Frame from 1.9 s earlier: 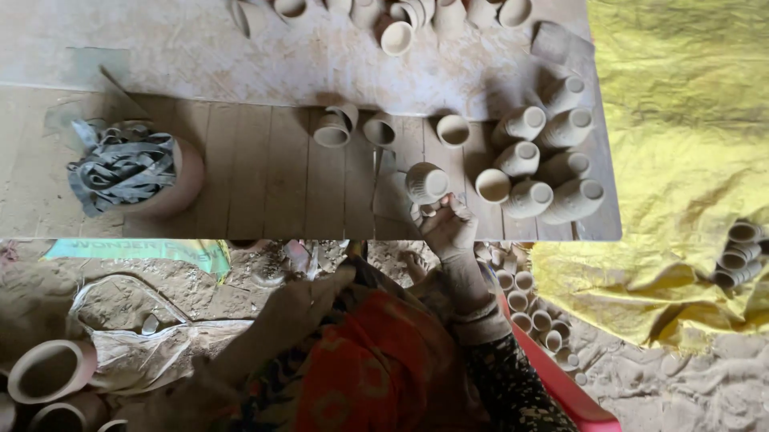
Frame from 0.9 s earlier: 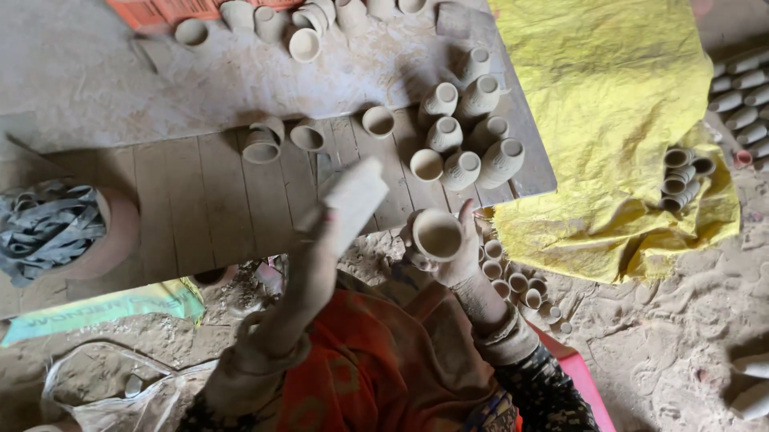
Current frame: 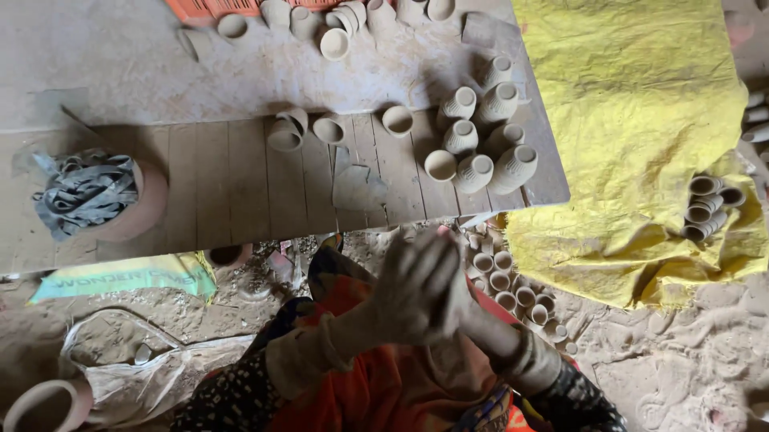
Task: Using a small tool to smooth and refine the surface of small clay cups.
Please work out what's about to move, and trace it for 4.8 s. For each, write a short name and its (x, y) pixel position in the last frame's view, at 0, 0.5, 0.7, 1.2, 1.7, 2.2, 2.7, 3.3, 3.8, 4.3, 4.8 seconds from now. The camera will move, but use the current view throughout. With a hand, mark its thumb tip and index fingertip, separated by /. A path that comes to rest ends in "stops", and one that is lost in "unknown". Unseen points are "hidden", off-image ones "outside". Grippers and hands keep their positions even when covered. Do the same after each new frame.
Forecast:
small ribbed clay cup: (437, 264) (432, 280) (432, 279) (433, 278) hidden hidden hidden (474, 274) (460, 269) (451, 271) (473, 266)
dusty piece of sandpaper: (423, 250) (417, 248) (415, 250) (411, 254) (426, 247) (436, 256) (446, 264) (384, 222) (436, 259) (430, 259) (449, 232)
left hand: (457, 308)/(456, 248) (446, 300)/(442, 263) (436, 264)/(427, 226) (429, 242)/(438, 246) (435, 268)/(437, 243) (452, 294)/(459, 274) (429, 236)/(438, 221) (388, 227)/(399, 204) (458, 300)/(467, 277) (449, 290)/(454, 279) (451, 263)/(466, 235)
right hand: (440, 232)/(412, 227) (436, 269)/(427, 246) (421, 265)/(427, 258) (428, 273)/(428, 250) (439, 285)/(435, 266) (438, 285)/(437, 264) (442, 282)/(447, 259) (490, 252)/(468, 242) (469, 252)/(459, 241) (457, 256)/(445, 249) (475, 242)/(451, 241)

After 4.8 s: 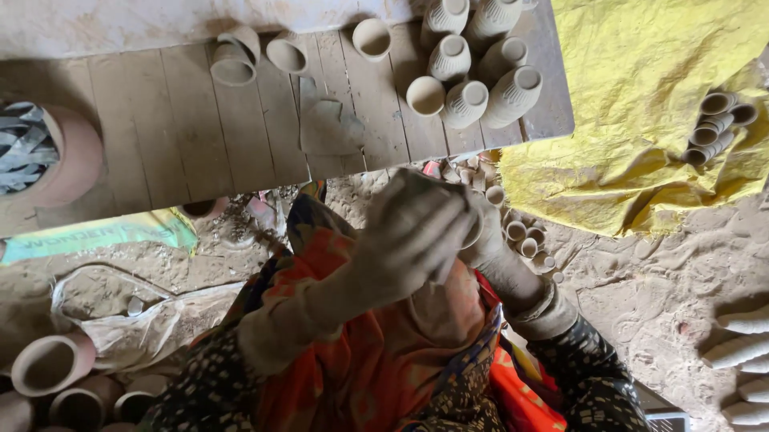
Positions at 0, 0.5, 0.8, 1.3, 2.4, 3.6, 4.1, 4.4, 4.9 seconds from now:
small ribbed clay cup: (469, 226) (448, 231) (449, 232) (438, 230) (459, 236) (441, 212) (449, 214) (446, 223) (443, 238)
dusty piece of sandpaper: (442, 198) (427, 230) (431, 239) (417, 233) (430, 201) (433, 225) (420, 200) (433, 235) (432, 251)
left hand: (444, 235)/(462, 202) (450, 261)/(454, 247) (447, 260)/(455, 247) (435, 247)/(440, 235) (450, 253)/(465, 221) (432, 234)/(438, 228) (443, 249)/(451, 225) (441, 241)/(449, 236) (434, 251)/(449, 237)
right hand: (472, 200)/(445, 198) (472, 206)/(448, 205) (459, 213)/(447, 202) (446, 214)/(435, 205) (423, 229)/(428, 212) (464, 185)/(437, 189) (461, 193)/(451, 183) (455, 210)/(450, 196) (452, 218)/(432, 211)

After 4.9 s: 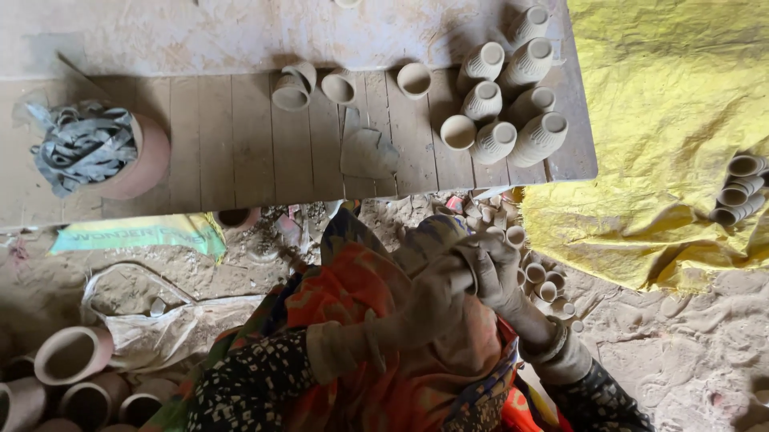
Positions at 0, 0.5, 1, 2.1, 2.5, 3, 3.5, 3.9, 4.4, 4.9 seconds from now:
small ribbed clay cup: (469, 266) (470, 277) (468, 287) (450, 277) (452, 287) (455, 272) (460, 274) (463, 276) (494, 261) (509, 253)
dusty piece of sandpaper: (458, 278) (459, 288) hidden (448, 284) (445, 296) (450, 286) (455, 277) (457, 286) (453, 237) (464, 221)
left hand: (460, 279)/(474, 266) (463, 288)/(469, 270) (466, 301)/(486, 297) (452, 296)/(452, 294) (451, 294)/(464, 284) (454, 295)/(455, 291) (463, 291)/(464, 286) (465, 290)/(473, 281) (446, 232)/(458, 222) (474, 234)/(475, 219)
right hand: (478, 248)/(459, 241) (470, 270)/(466, 247) (482, 275)/(456, 258) (460, 248)/(447, 242) (455, 265)/(444, 258) (464, 259)/(446, 254) (477, 244)/(459, 241) (469, 258)/(454, 250) (522, 226)/(473, 246) (535, 228)/(490, 228)

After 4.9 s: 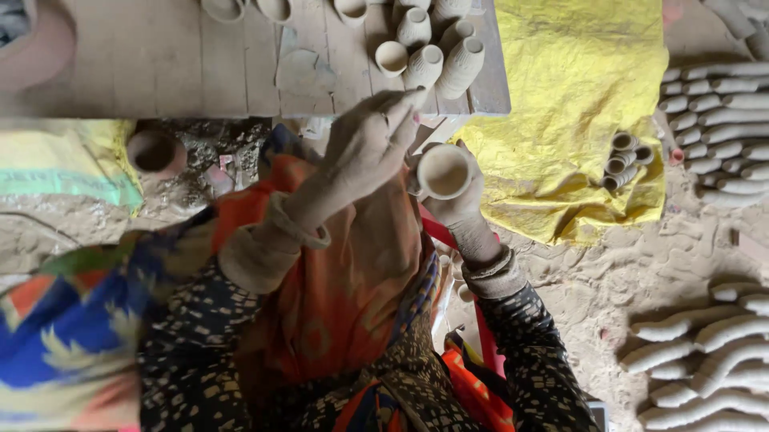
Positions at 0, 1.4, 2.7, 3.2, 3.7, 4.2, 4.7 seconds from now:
small ribbed clay cup: (443, 172) (422, 220) hidden (427, 195) (422, 210) hidden hidden
dusty piece of sandpaper: (406, 106) (365, 158) (436, 199) (408, 165) (402, 175) (444, 208) (436, 194)
left hand: (414, 115)/(415, 107) (380, 172)/(392, 151) (478, 236)/(495, 216) (440, 243)/(457, 207) (417, 211)/(426, 169) (450, 255)/(474, 227) (454, 256)/(472, 223)
right hand: (464, 149)/(428, 149) (417, 211)/(424, 191) (424, 195)/(406, 194) (423, 191)/(421, 182) (443, 178)/(409, 178) (438, 189)/(423, 172) (466, 186)/(441, 184)

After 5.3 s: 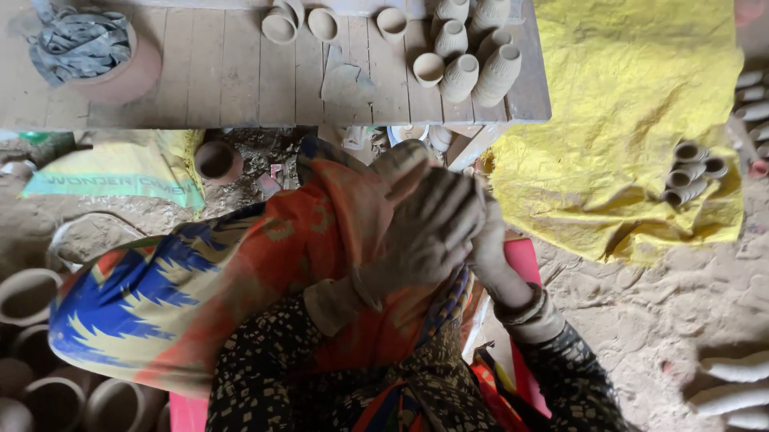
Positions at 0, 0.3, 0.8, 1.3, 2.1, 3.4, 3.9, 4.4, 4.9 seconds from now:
small ribbed clay cup: hidden (456, 230) (457, 186) (468, 182) (475, 221) (462, 238) (456, 237) (451, 239) (442, 238)
dusty piece of sandpaper: (454, 187) (443, 166) (410, 169) (431, 200) (448, 201) (435, 218) (433, 218) (433, 218) (411, 228)
left hand: (474, 247)/(484, 200) (450, 198)/(454, 160) (400, 165)/(419, 149) (413, 168)/(430, 163) (445, 208)/(449, 192) (461, 251)/(468, 222) (448, 243)/(453, 211) (448, 239)/(449, 205) (397, 210)/(420, 201)
right hand: (485, 195)/(467, 191) (486, 204)/(457, 201) (492, 180)/(453, 171) (459, 199)/(490, 164) (461, 248)/(495, 196) (451, 247)/(459, 230) (453, 252)/(455, 233) (446, 253)/(452, 239) (432, 267)/(438, 241)

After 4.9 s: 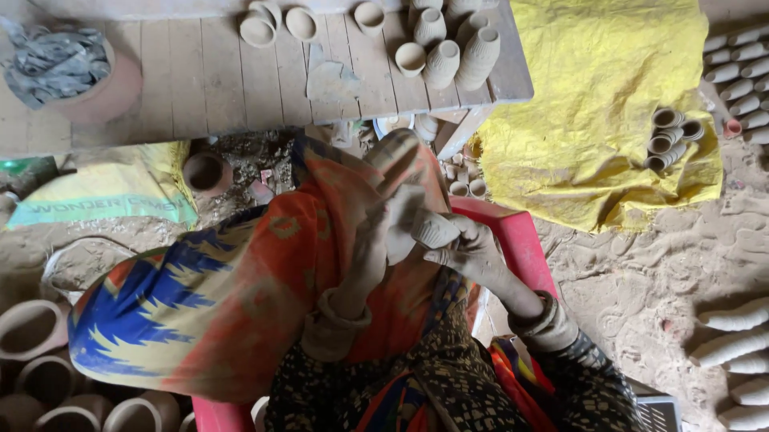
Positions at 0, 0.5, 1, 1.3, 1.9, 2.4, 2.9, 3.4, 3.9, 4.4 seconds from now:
small ribbed clay cup: (435, 230) (436, 219) (436, 247) (441, 227) (425, 218) (430, 217) (427, 230) stops
dusty piece of sandpaper: (402, 224) (388, 201) (406, 191) (415, 193) (402, 186) (385, 201) (401, 213) (405, 224) (418, 227) (402, 223)
left hand: (387, 208)/(409, 197) (387, 218)/(398, 201) (419, 205)/(415, 164) (428, 210)/(419, 170) (407, 206)/(412, 173) (384, 219)/(398, 177) (407, 226)/(414, 194) (429, 248)/(429, 230) (428, 238)/(431, 217) (430, 247)/(431, 226)
right hand: (429, 260)/(432, 233) (438, 247)/(436, 230) (429, 254)/(426, 242) (433, 247)/(431, 235) (426, 252)/(424, 229) (436, 242)/(433, 226) (429, 250)/(425, 235) (434, 248)/(424, 229) (435, 246)/(436, 245) (438, 243)/(444, 245)

